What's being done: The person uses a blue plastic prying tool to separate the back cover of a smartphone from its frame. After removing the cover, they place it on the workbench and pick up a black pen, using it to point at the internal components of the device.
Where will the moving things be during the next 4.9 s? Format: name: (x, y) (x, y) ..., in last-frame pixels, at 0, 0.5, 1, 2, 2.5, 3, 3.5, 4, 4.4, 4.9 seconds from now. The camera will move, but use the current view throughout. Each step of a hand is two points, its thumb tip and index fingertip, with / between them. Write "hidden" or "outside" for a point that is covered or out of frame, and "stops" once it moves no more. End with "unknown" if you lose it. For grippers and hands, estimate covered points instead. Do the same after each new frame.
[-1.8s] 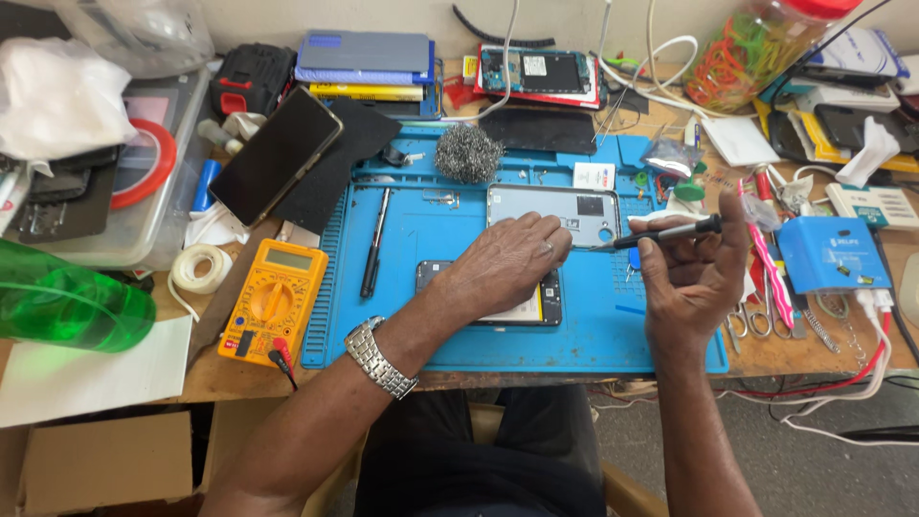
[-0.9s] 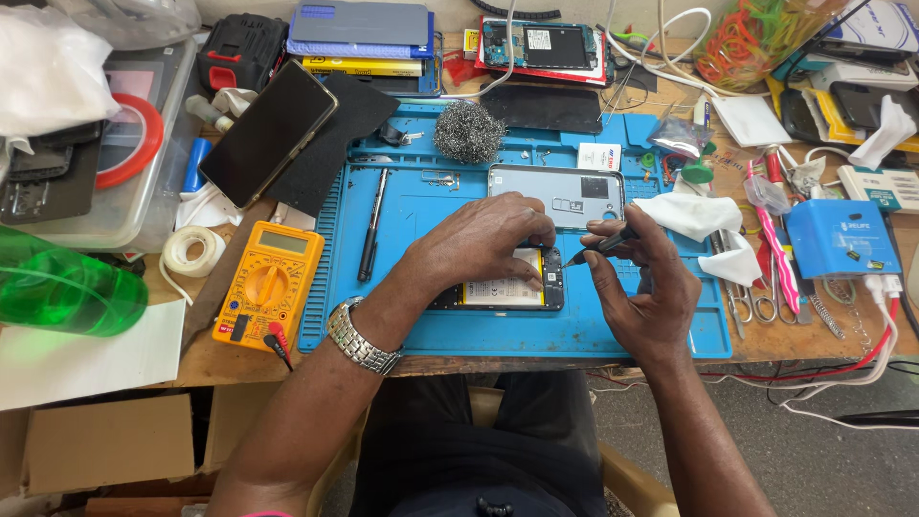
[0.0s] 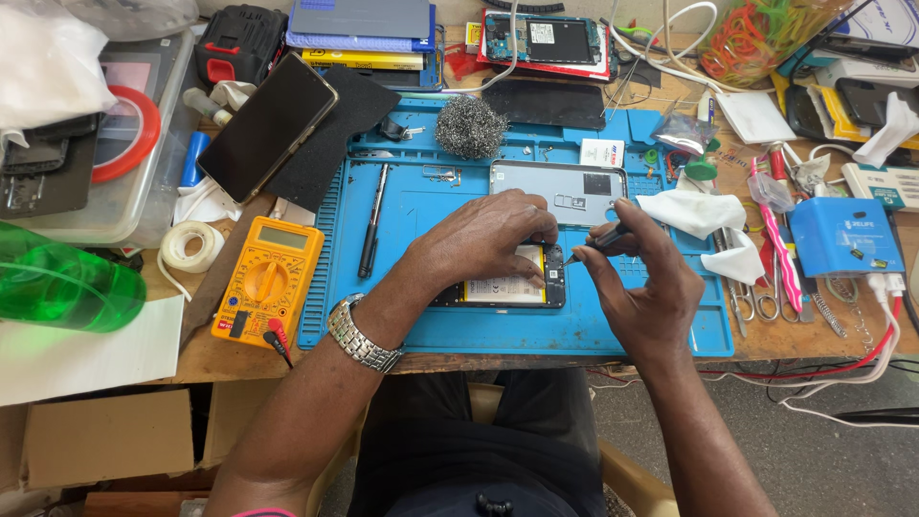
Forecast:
black precision screwdriver: (595, 244) (601, 235) (588, 230) (582, 232) (591, 233) (680, 233) (649, 248) (585, 229) (581, 226) (579, 222)
left hand: (534, 290)/(546, 246) (588, 255)/(603, 194) (592, 277)/(610, 185) (578, 277)/(622, 195) (579, 257)/(603, 209) (567, 270)/(561, 260) (567, 219)/(570, 211) (564, 261)/(570, 242) (560, 262)/(569, 245) (577, 262)/(591, 208)
right hand: (580, 254)/(624, 204) (594, 242)/(607, 187) (582, 241)/(594, 184) (585, 241)/(607, 184) (594, 238)/(632, 178) (675, 228)/(743, 196) (655, 238)/(718, 201) (579, 225)/(605, 185) (567, 231)/(593, 194) (568, 226)/(573, 179)

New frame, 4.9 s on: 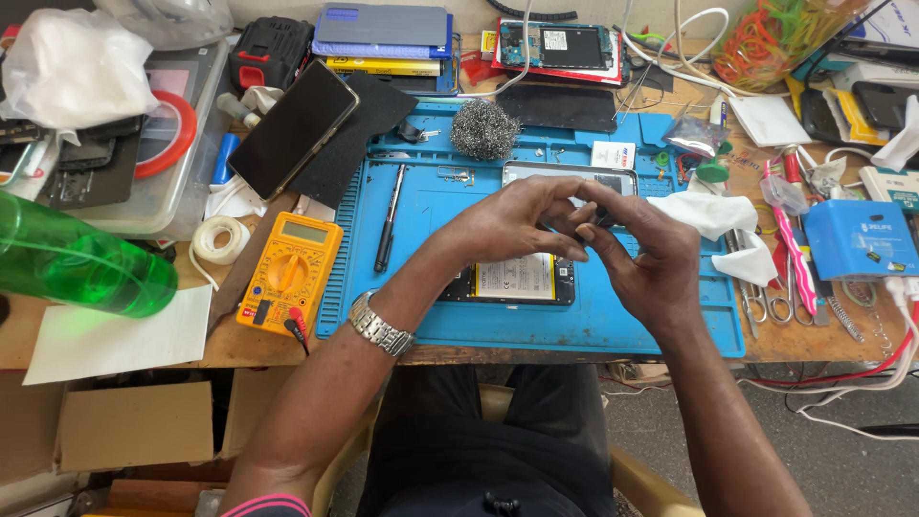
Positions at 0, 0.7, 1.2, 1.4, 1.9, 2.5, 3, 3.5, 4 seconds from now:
black precision screwdriver: (590, 225) (588, 227) (594, 228) (593, 227) (595, 228) (616, 221) (670, 221) (623, 245) (617, 252)
left hand: (588, 264)/(603, 212) (592, 266)/(603, 199) (591, 259)/(607, 198) (591, 261)/(607, 197) (551, 238)/(569, 217) (559, 265)/(560, 258) (536, 204)/(551, 198) (550, 282)/(566, 242) (549, 286)/(563, 248)
right hand: (579, 229)/(584, 183) (584, 244)/(592, 192) (587, 238)/(597, 188) (581, 242)/(597, 182) (585, 245)/(616, 180) (607, 237)/(668, 163) (648, 236)/(738, 181) (609, 253)/(668, 202) (604, 260)/(655, 209)

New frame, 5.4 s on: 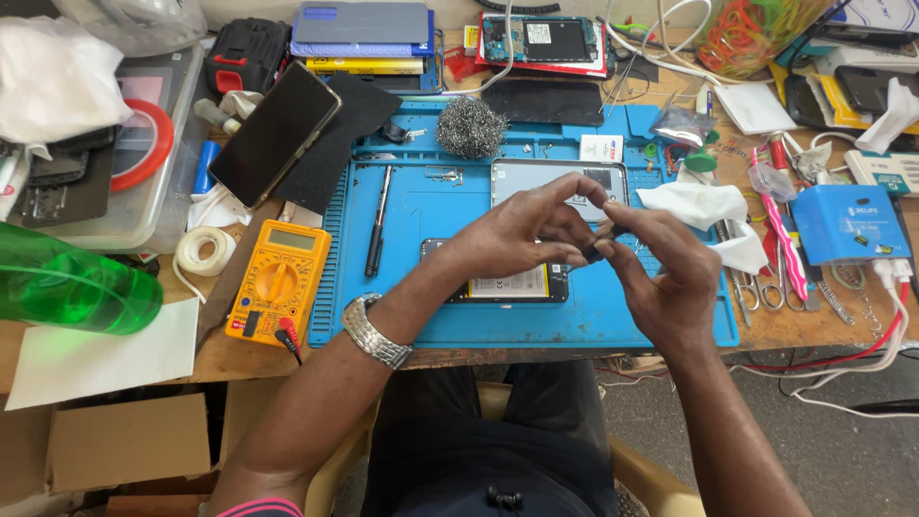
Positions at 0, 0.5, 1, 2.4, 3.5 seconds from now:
black precision screwdriver: (602, 241) (594, 237) (606, 238) (594, 271) (580, 272)
left hand: (591, 269)/(608, 196) (589, 280)/(603, 207) (588, 276)/(594, 227) (541, 284)/(565, 245) (568, 312)/(614, 229)
right hand: (599, 247)/(612, 198) (594, 247)/(607, 198) (590, 257)/(618, 200) (569, 285)/(593, 239) (587, 281)/(596, 230)

